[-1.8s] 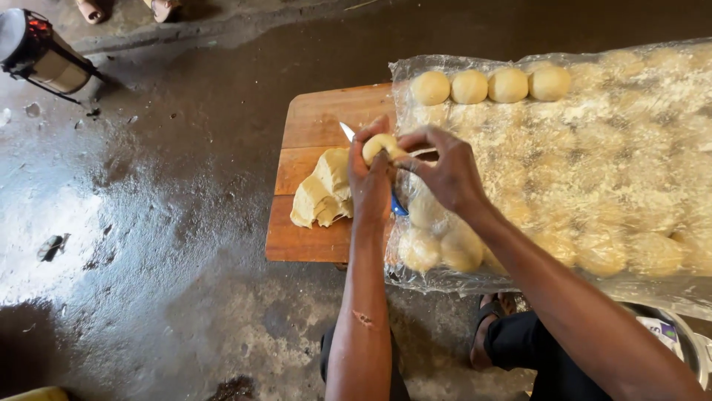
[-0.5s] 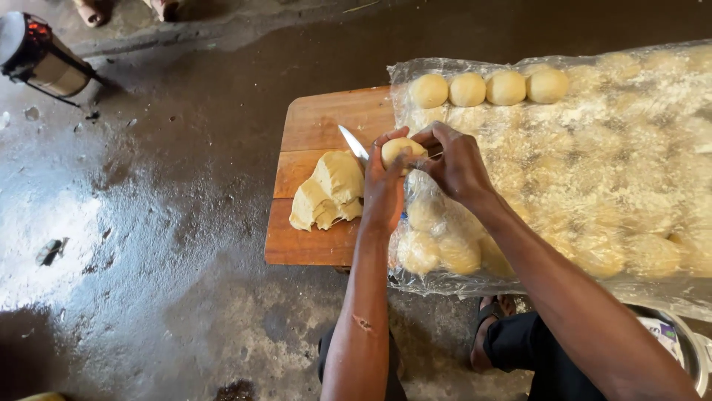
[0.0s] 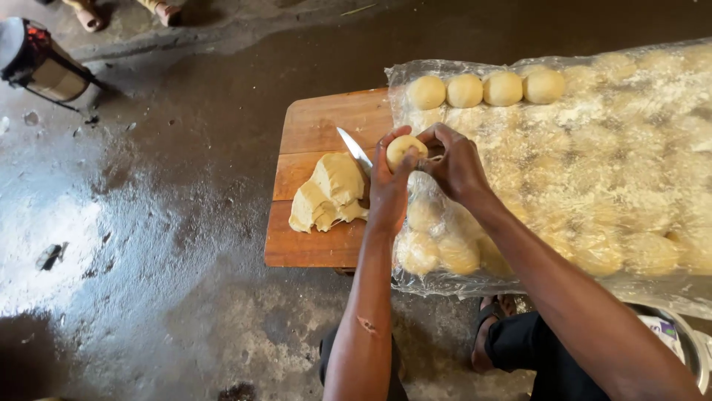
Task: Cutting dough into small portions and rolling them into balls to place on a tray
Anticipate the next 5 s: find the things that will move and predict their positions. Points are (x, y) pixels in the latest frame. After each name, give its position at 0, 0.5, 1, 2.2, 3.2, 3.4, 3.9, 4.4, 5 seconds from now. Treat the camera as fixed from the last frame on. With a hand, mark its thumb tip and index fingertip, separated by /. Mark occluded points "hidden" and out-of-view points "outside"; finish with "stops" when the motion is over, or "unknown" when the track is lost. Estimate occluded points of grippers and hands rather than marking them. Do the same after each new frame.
small dough ball: (406, 153) (391, 156) (395, 154) (328, 164) (387, 155) (379, 155) (381, 152) (387, 148) (370, 155)
left hand: (409, 152)/(401, 131) (392, 157)/(387, 132) (398, 150)/(395, 131) (323, 156)/(317, 147) (394, 155)/(384, 133) (385, 152)/(378, 124) (381, 153)/(376, 131) (390, 145)/(382, 121) (342, 143)/(361, 132)
right hand: (412, 163)/(418, 143) (398, 167)/(404, 144) (404, 168)/(410, 144) (357, 206)/(352, 192) (400, 162)/(400, 143) (392, 162)/(399, 141) (398, 158)/(402, 137) (398, 156)/(408, 134) (385, 173)/(390, 135)

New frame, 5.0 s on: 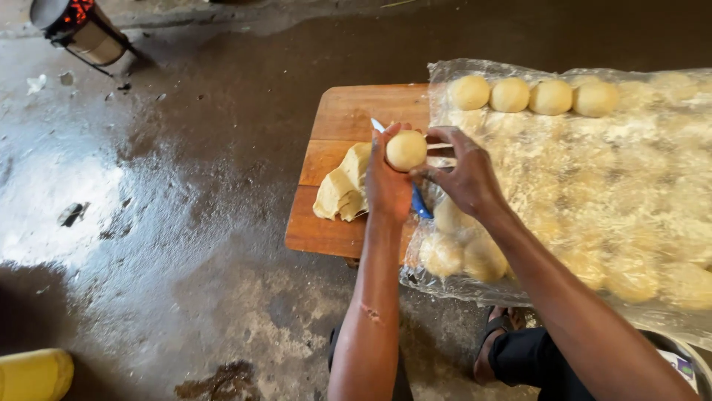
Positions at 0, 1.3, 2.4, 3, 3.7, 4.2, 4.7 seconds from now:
blue-handled knife: (417, 198) (417, 198) (344, 184) (360, 236) (422, 203) stops
large dough lump: (344, 186) (344, 186) (356, 179) (363, 178) stops
small dough ball: (406, 150) (640, 101) stops
small dough ball: hidden hidden hidden (296, 208) (436, 167) (418, 161) hidden
left hand: (377, 135)/(397, 126) (423, 142)/(424, 135) (337, 204)/(328, 192) (289, 220)/(280, 212) (414, 149)/(415, 123) (416, 158)/(413, 141) (440, 138)/(437, 128)
right hand: (419, 170)/(429, 132) (639, 102)/(690, 79) (360, 222)/(372, 209) (380, 268)/(390, 261) (437, 176)/(440, 150) (441, 166)/(432, 149) (440, 170)/(434, 154)

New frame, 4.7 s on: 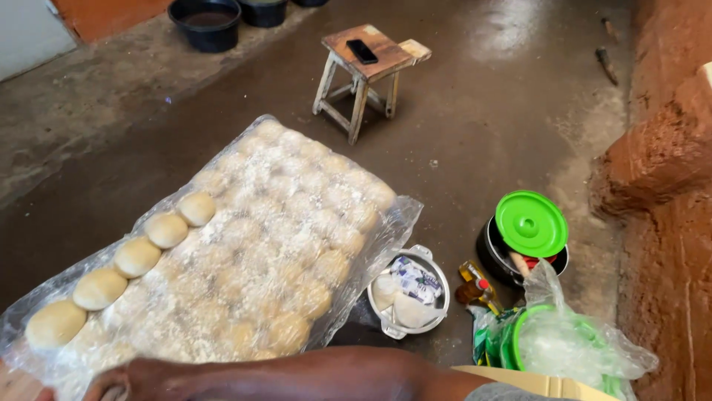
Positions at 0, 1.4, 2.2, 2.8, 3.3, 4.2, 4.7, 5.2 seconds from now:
left hand: (84, 381)/(78, 368) outside outside outside outside outside outside outside
right hand: outside outside outside outside outside outside/(95, 387) outside outside

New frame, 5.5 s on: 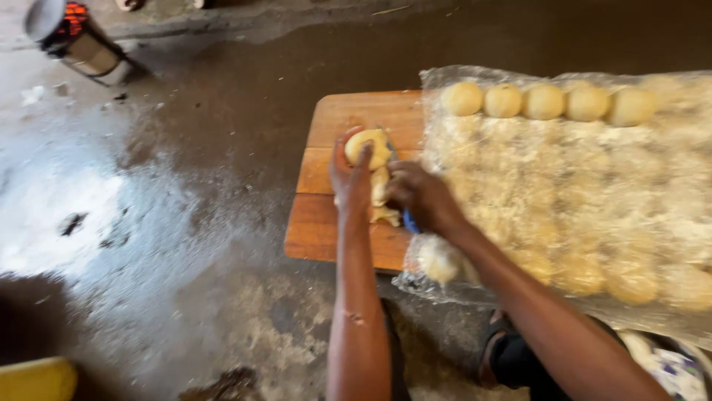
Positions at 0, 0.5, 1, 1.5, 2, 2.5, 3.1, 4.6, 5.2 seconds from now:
small dough ball: (368, 148) (410, 159) (434, 155) (438, 145) (432, 145) (430, 148) (437, 151) (378, 150) (429, 144)
left hand: (372, 143)/(361, 128) (416, 162)/(421, 145) (439, 156)/(431, 140) (447, 151)/(443, 128) (437, 153)/(437, 129) (431, 151)/(433, 133) (445, 158)/(441, 135) (376, 148)/(373, 128) (434, 148)/(427, 124)
right hand: (391, 194)/(388, 185) (432, 162)/(434, 153) (442, 152)/(450, 135) (451, 149)/(460, 136) (447, 156)/(455, 139) (448, 154)/(455, 145) (452, 154)/(458, 139) (416, 151)/(414, 145) (428, 152)/(443, 139)

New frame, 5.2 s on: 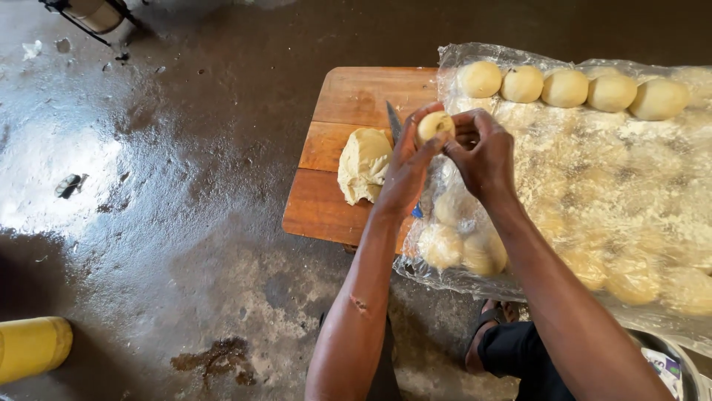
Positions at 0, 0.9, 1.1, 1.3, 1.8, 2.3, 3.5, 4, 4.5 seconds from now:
blue-handled knife: (395, 125) (395, 125) (395, 125) (395, 125) (395, 125) (395, 125) (395, 125) (396, 155) (398, 153)
small dough ball: (436, 128) (433, 131) (442, 127) (415, 141) (425, 133) (531, 118) (692, 106) stops
left hand: (440, 133)/(436, 106) (437, 126)/(438, 101) (433, 123)/(435, 93) (387, 116)/(407, 111) (402, 113)/(421, 103) (434, 117)/(444, 105) (334, 125)/(333, 123) (391, 174)/(350, 137) (353, 159)/(343, 143)
right hand: (434, 136)/(451, 124) (440, 141)/(452, 116) (444, 136)/(458, 114) (432, 146)/(441, 125) (419, 155)/(438, 116) (512, 134)/(537, 103) (516, 136)/(514, 132) (397, 183)/(410, 171) (395, 177)/(408, 173)

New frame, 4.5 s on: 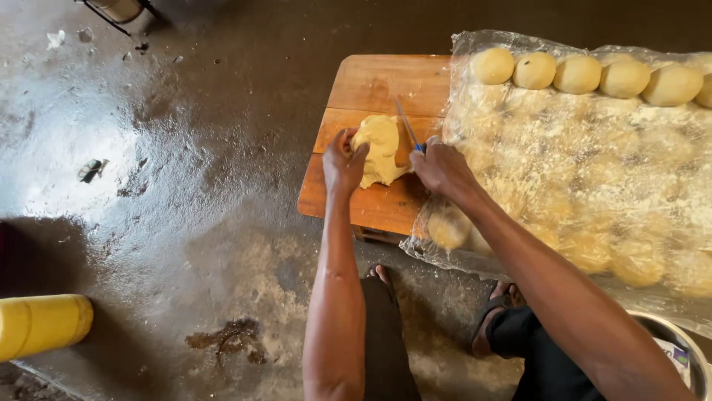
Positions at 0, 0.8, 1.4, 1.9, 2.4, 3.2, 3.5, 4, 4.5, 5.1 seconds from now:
blue-handled knife: (414, 141) (394, 208) (376, 162) (367, 204) (424, 171) stops
small dough piece: hidden hidden (341, 167) (327, 174) (396, 167) (401, 151) (425, 145) (413, 147) (418, 140) (418, 140)
left hand: (369, 148)/(360, 132) (350, 177)/(345, 142) (359, 173)/(347, 157) (333, 177)/(318, 166) (398, 178)/(385, 135) (399, 149)/(399, 108) (429, 146)/(432, 116) (414, 144)/(407, 104) (428, 149)/(417, 118) (425, 143)/(418, 119)
right hand: (409, 165)/(423, 163) (411, 239)/(421, 242) (386, 184)/(400, 187) (378, 236)/(394, 234) (414, 177)/(413, 157) (417, 164)/(421, 145) (423, 155)/(431, 131) (419, 162)/(427, 138) (423, 160)/(428, 136) (427, 150)/(429, 131)

